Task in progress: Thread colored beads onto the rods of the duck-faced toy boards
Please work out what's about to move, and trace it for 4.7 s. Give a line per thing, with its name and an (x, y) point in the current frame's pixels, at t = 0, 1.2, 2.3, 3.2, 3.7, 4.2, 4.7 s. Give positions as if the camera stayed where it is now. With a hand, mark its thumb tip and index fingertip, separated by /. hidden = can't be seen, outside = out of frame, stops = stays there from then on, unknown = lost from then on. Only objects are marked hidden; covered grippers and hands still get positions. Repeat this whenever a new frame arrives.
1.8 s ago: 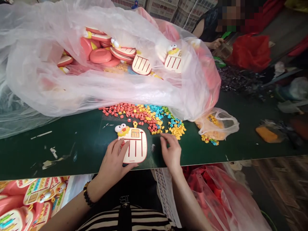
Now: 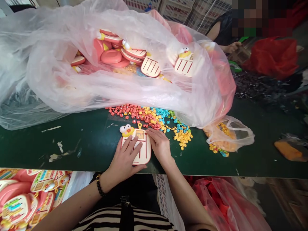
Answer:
left hand: (144, 163)/(142, 144) (142, 165)/(148, 143) (140, 165)/(137, 151) (140, 165)/(141, 148) (138, 162)/(139, 143) (140, 164)/(140, 141) (142, 163)/(140, 141)
right hand: (148, 134)/(142, 130) (164, 138)/(162, 134) (141, 153)/(142, 140) (150, 135)/(147, 134) (137, 149)/(142, 134) (158, 145)/(155, 139) (145, 141)/(142, 134)

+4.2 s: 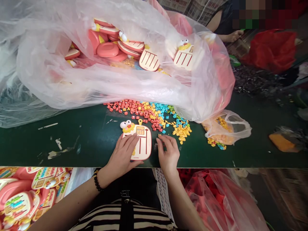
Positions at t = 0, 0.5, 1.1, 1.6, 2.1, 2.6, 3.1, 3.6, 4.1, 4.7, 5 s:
blue bead: hidden hidden hidden hidden hidden hidden hidden hidden (154, 127) (141, 135) (141, 136)
left hand: (141, 159)/(140, 137) (142, 158)/(140, 136) (141, 159)/(138, 135) (142, 161)/(138, 137) (145, 154)/(141, 139) (143, 154)/(142, 140) (143, 157)/(141, 137) (150, 162)/(152, 136) (148, 159)/(147, 144) (140, 156)/(141, 139) (144, 159)/(146, 141)
right hand: (158, 140)/(155, 134) (145, 136)/(142, 130) (155, 142)/(151, 141) (162, 128)/(161, 127) (175, 128)/(174, 125) (144, 133)/(141, 125) (164, 128)/(159, 126) (169, 124)/(168, 122) (155, 126)/(154, 126) (141, 147)/(138, 134) (167, 117)/(165, 113)

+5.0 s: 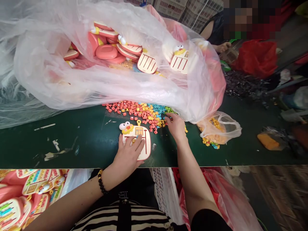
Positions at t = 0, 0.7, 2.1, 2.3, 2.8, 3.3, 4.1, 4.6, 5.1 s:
left hand: (143, 159)/(145, 141) (147, 161)/(144, 141) (145, 162)/(147, 141) (145, 162)/(146, 144) (146, 162)/(146, 147) (150, 159)/(147, 138) (144, 159)/(142, 141) (145, 160)/(143, 141) (141, 158)/(142, 141)
right hand: (165, 118)/(163, 114) (147, 132)/(143, 127) (157, 125)/(156, 123) (155, 129)/(151, 126) (171, 126)/(168, 122) (151, 129)/(148, 127) (144, 141)/(139, 136) (147, 137)/(143, 129) (141, 151)/(132, 141)

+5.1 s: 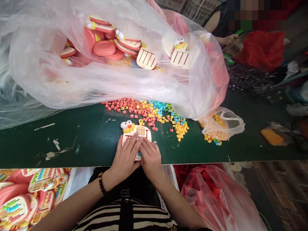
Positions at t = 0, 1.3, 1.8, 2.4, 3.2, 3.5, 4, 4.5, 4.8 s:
right hand: (142, 149)/(133, 140) (174, 115)/(171, 112) (171, 117)/(168, 109) (171, 115)/(169, 115) (144, 132)/(139, 126) (147, 142)/(140, 135) (181, 126)/(177, 121) (170, 117)/(166, 114) (145, 127)/(141, 127)

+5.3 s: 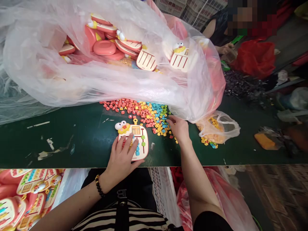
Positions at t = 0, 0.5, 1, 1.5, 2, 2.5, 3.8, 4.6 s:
green bead: hidden (141, 128) (144, 142) stops
green bead: hidden hidden hidden hidden (148, 125) hidden (144, 140) (144, 140)
yellow bead: hidden hidden hidden hidden hidden hidden (149, 130) (141, 124)
right hand: (167, 118)/(165, 117) (143, 130)/(138, 130) (161, 130)/(159, 129) (165, 121)/(161, 120) (152, 124)/(150, 122) (144, 137)/(137, 131) (149, 130)/(148, 128) (144, 128)/(139, 126)

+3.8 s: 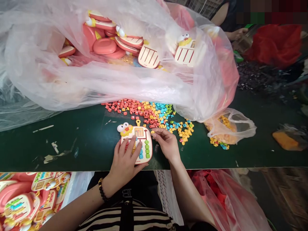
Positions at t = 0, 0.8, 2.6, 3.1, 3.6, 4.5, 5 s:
duck-faced toy board: (105, 47) (105, 47) (105, 47) (101, 86) (96, 138) (135, 148) (137, 146)
yellow bead: (153, 132) (144, 125) hidden hidden hidden hidden hidden
left hand: (146, 160)/(141, 143) (146, 161)/(142, 142) (107, 83)/(98, 71) unknown
right hand: (152, 133)/(151, 130) (146, 130)/(142, 128) (175, 136)/(173, 132) (173, 137)/(170, 133) (177, 136)/(176, 133) (146, 141)/(142, 134) (149, 131)/(143, 127)

